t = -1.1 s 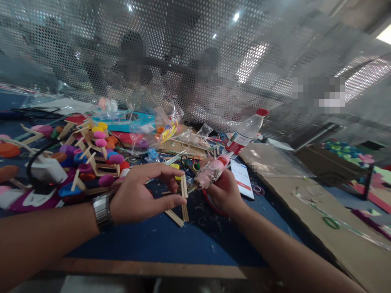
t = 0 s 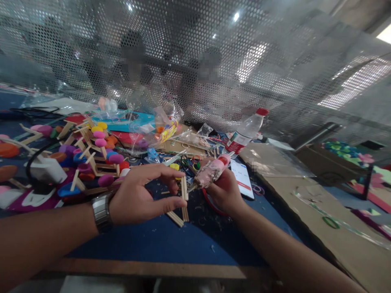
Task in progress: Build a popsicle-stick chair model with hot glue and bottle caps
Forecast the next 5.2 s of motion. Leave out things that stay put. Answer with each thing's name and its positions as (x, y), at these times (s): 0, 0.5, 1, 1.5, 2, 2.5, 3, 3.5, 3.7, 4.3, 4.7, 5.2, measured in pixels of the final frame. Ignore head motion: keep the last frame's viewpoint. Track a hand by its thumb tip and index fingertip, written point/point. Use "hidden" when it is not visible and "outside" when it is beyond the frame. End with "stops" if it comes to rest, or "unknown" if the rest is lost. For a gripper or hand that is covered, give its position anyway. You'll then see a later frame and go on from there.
short glued craft-stick panel: (184, 188) (184, 189) (184, 189) (184, 191) (185, 192) (185, 192) (186, 193) (186, 194) (186, 194) (186, 193) (186, 193) (181, 177)
left hand: (186, 203)/(185, 177) (187, 204)/(186, 178) (187, 206)/(187, 179) (186, 206)/(187, 180) (186, 207)/(187, 180) (186, 209)/(186, 182) (187, 209)/(188, 181) (187, 211)/(189, 182) (187, 210)/(191, 181) (187, 208)/(195, 180) (186, 209)/(195, 180) (181, 191)/(186, 163)
right hand: (196, 178)/(203, 180) (197, 178)/(203, 179) (198, 179)/(203, 176) (199, 178)/(203, 177) (200, 179)/(206, 178) (201, 178)/(205, 177) (200, 178)/(207, 177) (202, 177)/(207, 175) (202, 177)/(207, 175) (202, 176)/(208, 175) (202, 176)/(207, 174) (198, 174)/(207, 171)

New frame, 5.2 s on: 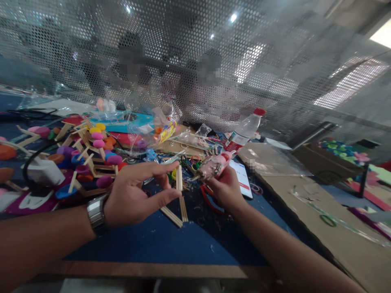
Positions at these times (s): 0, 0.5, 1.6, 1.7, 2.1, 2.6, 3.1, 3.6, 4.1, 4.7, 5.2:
pink hot glue gun: (213, 167) (203, 181) (181, 197) (181, 197) (183, 196) (181, 201) (186, 201) (219, 170) (219, 172) (218, 182) (229, 189)
short glued craft-stick panel: (179, 178) (164, 153) (169, 156) (169, 156) (168, 156) (168, 156) (168, 155) (185, 186) (184, 186) (184, 187) (183, 184)
left hand: (179, 192)/(184, 164) (169, 162)/(165, 146) (171, 164)/(168, 150) (171, 165)/(168, 150) (171, 165)/(168, 151) (170, 164)/(168, 152) (170, 164)/(168, 152) (185, 197)/(190, 180) (185, 200)/(187, 179) (185, 200)/(188, 179) (185, 196)/(186, 176)
right hand: (196, 175)/(206, 171) (183, 191)/(190, 181) (176, 193)/(181, 198) (176, 194)/(181, 199) (177, 193)/(177, 192) (173, 196)/(178, 201) (173, 199)/(180, 198) (186, 184)/(204, 179) (184, 187)/(194, 175) (182, 190)/(201, 186) (183, 195)/(206, 191)

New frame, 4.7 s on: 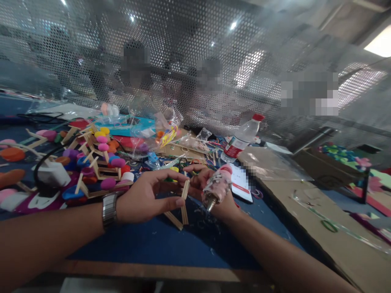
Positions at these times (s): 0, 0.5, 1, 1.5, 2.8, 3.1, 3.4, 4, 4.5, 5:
pink hot glue gun: (218, 186) (229, 192) (231, 195) (228, 197) (229, 200) (229, 200) (228, 201) (227, 202) (224, 201) (222, 200)
right hand: (183, 192)/(202, 189) (184, 197)/(206, 194) (185, 199)/(207, 196) (183, 202)/(206, 198) (184, 204)/(206, 197) (184, 204)/(206, 197) (184, 204)/(206, 198) stops

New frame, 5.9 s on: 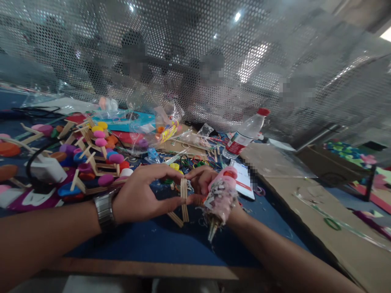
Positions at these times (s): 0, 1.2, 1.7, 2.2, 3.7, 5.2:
pink hot glue gun: (222, 195) (222, 196) (222, 195) (220, 153) (206, 154) (206, 156)
short glued craft-stick panel: (183, 188) (183, 188) (183, 188) (178, 174) hidden hidden
single short craft stick: (186, 188) (186, 188) (186, 188) (181, 174) hidden hidden
left hand: (186, 199)/(184, 181) (187, 199)/(185, 181) (187, 200)/(184, 181) (178, 184)/(178, 166) (170, 204)/(187, 205) (180, 187)/(189, 185)
right hand: (182, 200)/(202, 193) (183, 200)/(202, 194) (183, 201)/(203, 194) (196, 169)/(206, 164) (193, 173)/(198, 162) (191, 182)/(197, 166)

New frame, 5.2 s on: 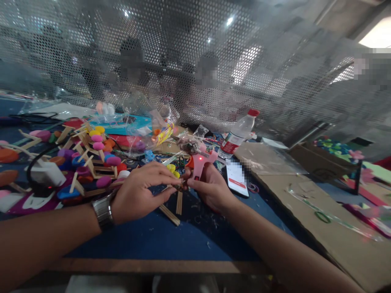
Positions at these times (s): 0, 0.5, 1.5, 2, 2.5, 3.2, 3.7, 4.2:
pink hot glue gun: (200, 156) (204, 154) stops
long narrow craft-stick strip: (170, 215) (170, 215) (168, 214) (174, 219) (174, 219) (170, 216) (169, 218) (178, 212)
left hand: (175, 187)/(184, 185) (176, 191)/(182, 191) (185, 226)/(181, 232) (184, 242)/(196, 234) (180, 231)/(188, 218) (175, 223)/(180, 216) (172, 223)/(182, 217) (176, 214)/(177, 215)
right hand: (187, 182)/(192, 167) (185, 183)/(195, 168) (188, 174)/(199, 163) (187, 177)/(197, 167) (188, 170)/(199, 162) (193, 164)/(197, 163) stops

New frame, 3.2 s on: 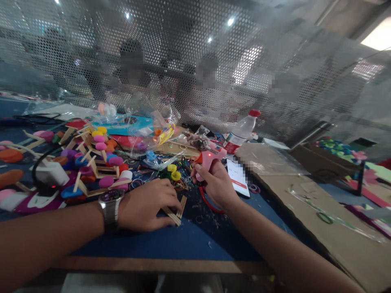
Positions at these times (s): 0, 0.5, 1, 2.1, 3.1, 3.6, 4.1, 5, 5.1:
pink hot glue gun: (209, 152) (207, 153) (207, 152) (215, 153) (208, 162) (201, 169) (213, 162) (207, 165) (212, 159)
long narrow craft-stick strip: (172, 216) (170, 218) (180, 212) hidden hidden hidden hidden (170, 182) (169, 182)
three-stick wooden panel: (182, 205) (182, 205) (182, 205) (182, 205) (182, 205) (186, 195) (186, 181) stops
left hand: (176, 223)/(181, 216) (173, 223)/(183, 217) (178, 213)/(179, 215) (171, 185)/(185, 180) (174, 204)/(175, 205) (173, 194)/(175, 193) (177, 184)/(174, 183) (175, 186)/(176, 185) (179, 185)/(178, 180)
right hand: (194, 164)/(198, 163) (193, 165)/(197, 165) (193, 165)/(197, 166) (195, 168)/(207, 165) (184, 176)/(198, 176) (182, 191)/(191, 182) (188, 180)/(200, 175) (185, 184)/(196, 179) (189, 180)/(202, 174)

